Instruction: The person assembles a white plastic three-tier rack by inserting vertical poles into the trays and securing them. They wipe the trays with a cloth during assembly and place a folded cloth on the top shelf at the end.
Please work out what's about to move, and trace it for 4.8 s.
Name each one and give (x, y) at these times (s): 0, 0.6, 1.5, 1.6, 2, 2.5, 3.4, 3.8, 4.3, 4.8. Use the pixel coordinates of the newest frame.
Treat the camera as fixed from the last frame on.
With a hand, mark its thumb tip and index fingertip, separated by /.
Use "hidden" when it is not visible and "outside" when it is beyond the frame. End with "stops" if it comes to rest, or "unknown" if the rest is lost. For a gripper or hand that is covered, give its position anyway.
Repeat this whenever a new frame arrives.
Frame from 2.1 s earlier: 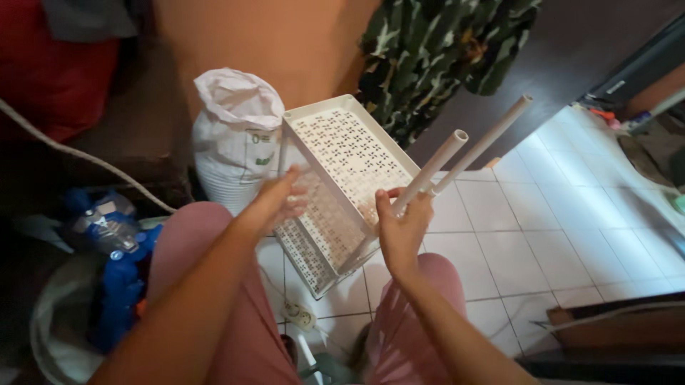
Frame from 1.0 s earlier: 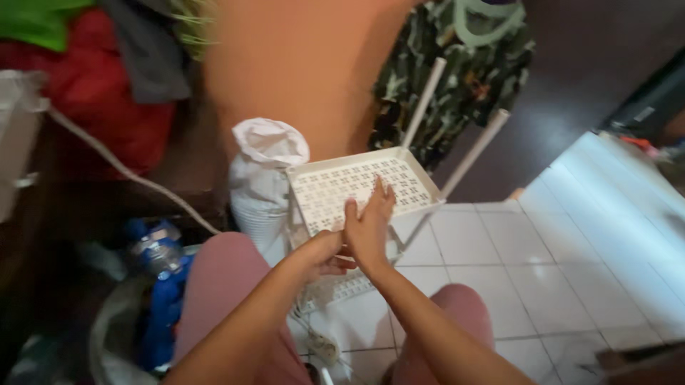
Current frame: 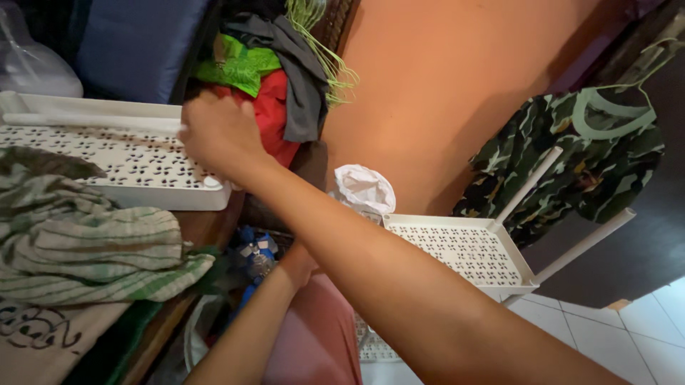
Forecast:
white wheeled plastic rack: (449, 267) (449, 267) (455, 280) (452, 278) (448, 275) (449, 276) (449, 278) (468, 286) (456, 290) (442, 267)
white plastic pole: (107, 120) (485, 197) (466, 231) (461, 231) (466, 236) (455, 234) (444, 244) (503, 307) (554, 313) (553, 264)
left hand: (339, 227)/(347, 224) (379, 248)/(380, 252) (399, 275)/(401, 285) (398, 275)/(403, 284) (398, 276)/(402, 285) (400, 278)/(401, 289) (398, 286)/(401, 287) (440, 347)/(436, 327) (421, 247)/(414, 244) (409, 280)/(398, 262)
right hand: (180, 133)/(185, 122) (447, 221)/(450, 214) (453, 217)/(447, 244) (447, 216)/(443, 246) (451, 223)/(447, 254) (433, 225)/(434, 253) (412, 243)/(426, 267) (446, 303)/(480, 297) (482, 332)/(486, 320) (469, 283)/(522, 296)

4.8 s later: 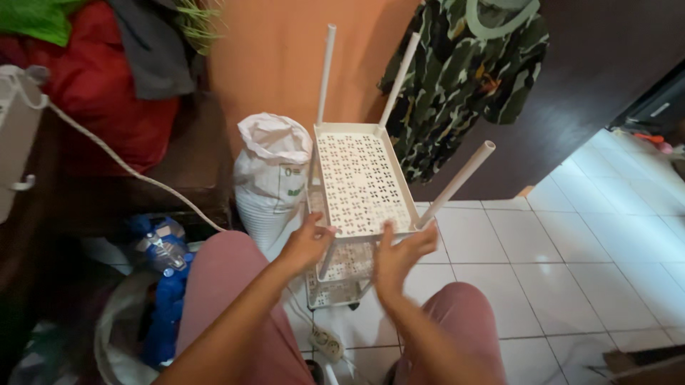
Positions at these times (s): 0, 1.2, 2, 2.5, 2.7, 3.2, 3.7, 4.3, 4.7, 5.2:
white wheeled plastic rack: (356, 212) (345, 192) (342, 214) (349, 215) (349, 213) (350, 214) (356, 212) (354, 213) (359, 214) (345, 210)
white plastic pole: hidden outside (422, 175) (395, 172) (387, 170) (373, 172) (364, 194) (356, 192) (358, 192) (345, 191)
left hand: (334, 230)/(321, 213) (173, 201)/(206, 209) (329, 238)/(324, 225) (334, 236)/(338, 235) (334, 239)/(338, 235) (335, 242)/(337, 237) (338, 246)/(337, 239) (331, 246)/(330, 238) (340, 254)/(335, 239) (270, 207)/(271, 195)
right hand: (388, 219)/(439, 218) outside (396, 197)/(394, 186) (380, 158)/(377, 195) (370, 161)/(374, 195) (348, 173)/(356, 202) (339, 193)/(344, 218) (333, 193)/(337, 220) (340, 191)/(340, 220) (315, 205)/(343, 177)

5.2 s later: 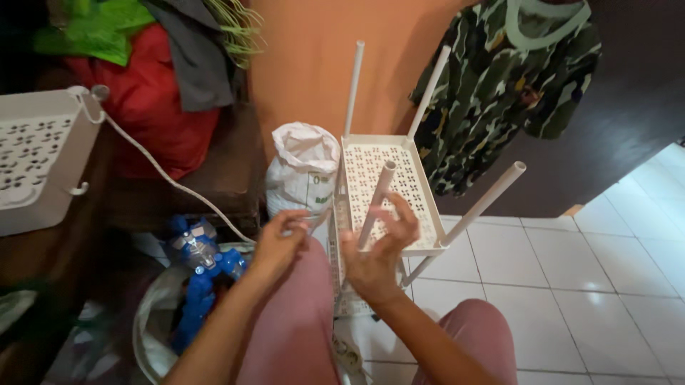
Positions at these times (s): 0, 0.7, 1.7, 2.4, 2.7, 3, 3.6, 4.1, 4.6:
white perforated tray: (37, 155) (37, 155) (37, 155) (166, 100) (223, 98) (281, 127) (298, 162) (298, 192) (312, 200)
green striped cloth: (13, 306) outside (143, 102) (330, 131) (399, 151) (374, 100) (269, 219) (268, 161) (290, 112)
left hand: (305, 225)/(307, 213) (188, 214)/(188, 203) (153, 211)/(161, 201) (183, 166)/(150, 162) (173, 151)/(190, 137) (203, 159)/(237, 139) (206, 193)/(237, 177) (217, 218)/(227, 186) (226, 229)/(239, 198)
right hand: (346, 228)/(375, 204) outside (54, 133)/(113, 89) (293, 160)/(327, 133) (381, 176)/(408, 157) (351, 118)/(376, 95) (248, 265)/(237, 239) (231, 195)/(231, 161) (268, 124)/(273, 105)

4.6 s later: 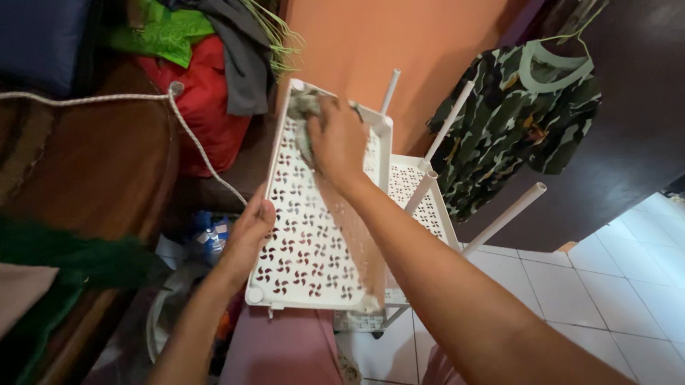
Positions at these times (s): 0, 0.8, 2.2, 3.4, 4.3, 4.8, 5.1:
white perforated tray: (323, 201) (316, 185) (319, 177) (331, 166) (299, 171) (312, 179) (321, 179)
green striped cloth: (310, 120) (284, 203) (343, 216) (338, 139) (399, 125) (340, 92) (340, 84)
left hand: (267, 202)/(276, 180) (249, 189)/(267, 176) (260, 172)/(280, 167) (328, 209)/(295, 160) (221, 144)/(256, 150) (245, 149)/(275, 156) (269, 143)/(294, 154)
right hand: (311, 119)/(317, 103) (282, 224)/(270, 200) (355, 234)/(343, 236) (300, 150)/(329, 129) (428, 99)/(407, 102) (354, 40)/(343, 65) (354, 43)/(350, 38)

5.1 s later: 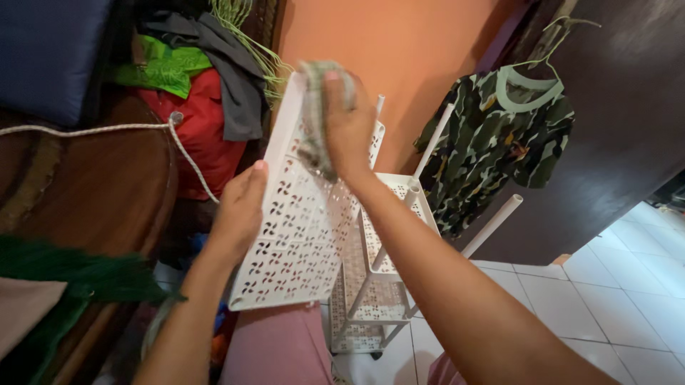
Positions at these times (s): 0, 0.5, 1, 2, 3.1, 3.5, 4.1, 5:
white perforated tray: (305, 198) (301, 215) (308, 162) (284, 191) (267, 164) (296, 192) (259, 169) (277, 155)
green striped cloth: (321, 112) (308, 110) (268, 197) (337, 118) (315, 221) (356, 136) (324, 214) (180, 179)
left hand: (259, 167)/(283, 177) (219, 144)/(294, 165) (249, 148)/(279, 158) (223, 180)/(241, 178) (212, 167)/(239, 156) (230, 179)/(256, 174) (216, 170)/(226, 175) (263, 145)/(265, 146)
right hand: (331, 77)/(329, 72) (300, 111)/(306, 92) (260, 258)/(258, 216) (352, 85)/(367, 89) (308, 245)/(299, 210) (378, 109)/(378, 100) (330, 191)/(340, 179) (284, 200)/(308, 155)

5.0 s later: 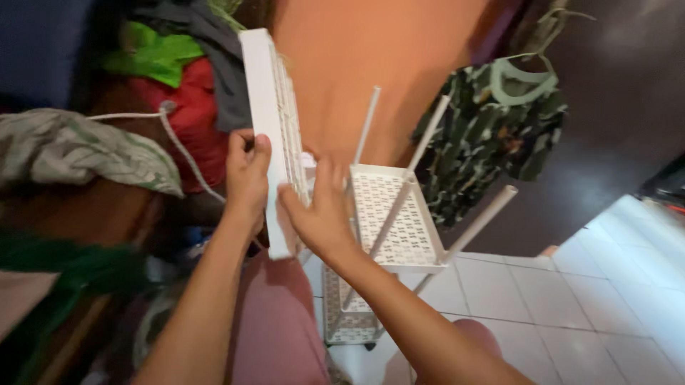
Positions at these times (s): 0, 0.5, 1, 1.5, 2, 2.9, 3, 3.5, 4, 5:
white perforated tray: (275, 144) (341, 85) (436, 109) (433, 129) (434, 130) (438, 135) stops
left hand: (261, 135)/(263, 136) (366, 87)/(360, 68) (389, 123)/(392, 146) (409, 141)/(395, 159) (408, 145)/(390, 162) (402, 155)/(408, 189) (403, 154)/(407, 187) (405, 154)/(403, 189) (400, 155)/(405, 179) (409, 162)/(417, 182)
right hand: (284, 187)/(306, 144) (370, 153)/(379, 121) (500, 126)/(477, 129) (492, 149)/(481, 155) (495, 148)/(481, 155) (510, 144)/(475, 164) (507, 156)/(479, 169) (503, 169)/(466, 179) (507, 164)/(477, 185) (524, 188)/(518, 191)

